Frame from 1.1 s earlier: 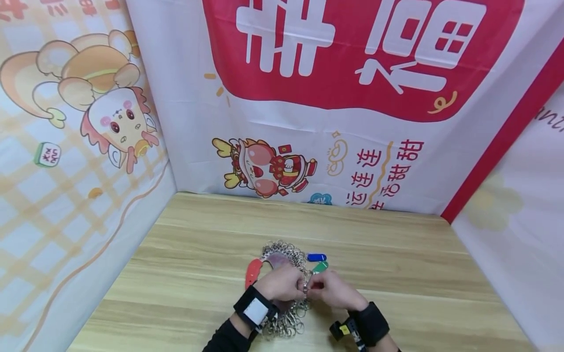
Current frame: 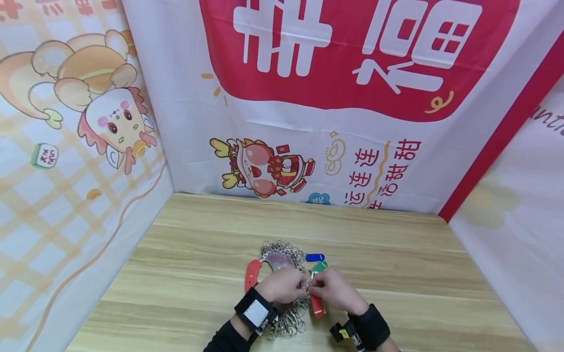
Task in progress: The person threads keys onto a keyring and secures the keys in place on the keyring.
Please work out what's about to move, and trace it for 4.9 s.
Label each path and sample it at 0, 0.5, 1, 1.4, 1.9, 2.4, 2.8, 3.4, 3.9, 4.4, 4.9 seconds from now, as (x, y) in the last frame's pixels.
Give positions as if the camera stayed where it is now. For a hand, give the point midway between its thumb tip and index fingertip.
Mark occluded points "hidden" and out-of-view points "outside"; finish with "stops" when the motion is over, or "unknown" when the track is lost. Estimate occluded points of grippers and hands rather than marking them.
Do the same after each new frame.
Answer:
key with red tag: (316, 303) (311, 304) (307, 304) (285, 312) (301, 306) (308, 302) (307, 300) (306, 301) (312, 303) stops
left hand: (300, 293) (298, 292) (297, 291) (288, 290) (289, 286) (293, 289) (295, 287) (296, 287) (296, 290) stops
right hand: (305, 291) (302, 291) (301, 292) (288, 298) (295, 293) (299, 288) (299, 285) (299, 287) stops

